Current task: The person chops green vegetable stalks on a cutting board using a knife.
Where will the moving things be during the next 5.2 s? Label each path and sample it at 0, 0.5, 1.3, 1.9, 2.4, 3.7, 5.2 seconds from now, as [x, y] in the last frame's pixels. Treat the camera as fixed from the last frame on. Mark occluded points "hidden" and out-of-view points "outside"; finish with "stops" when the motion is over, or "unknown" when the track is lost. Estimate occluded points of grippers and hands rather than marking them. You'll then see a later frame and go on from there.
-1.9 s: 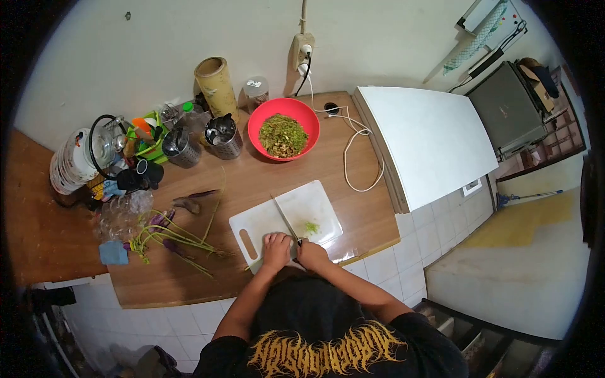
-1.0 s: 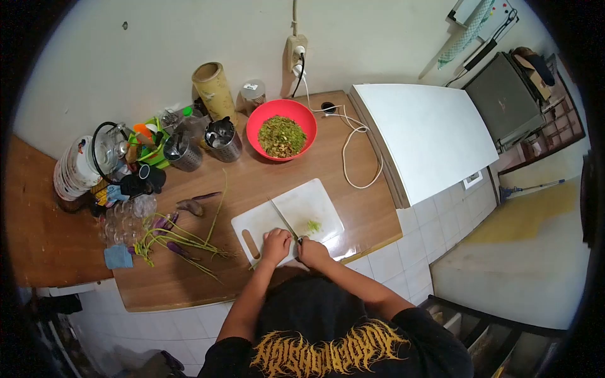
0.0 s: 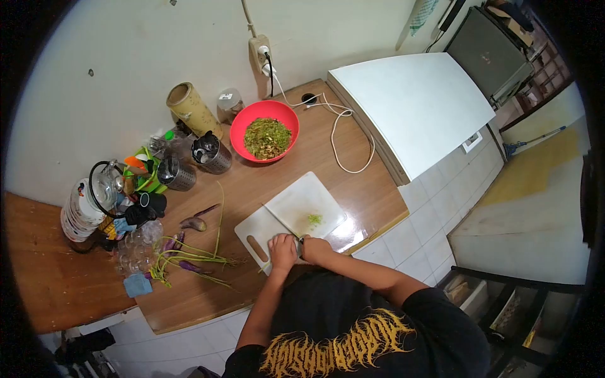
black-handled kitchen knife: [288, 230] [288, 230] [288, 230] [287, 230] [291, 227] [307, 220] [298, 223]
thin green vegetable stalk: [265, 268] [265, 267] [265, 268] [264, 269] [262, 270] [272, 258] [272, 261]

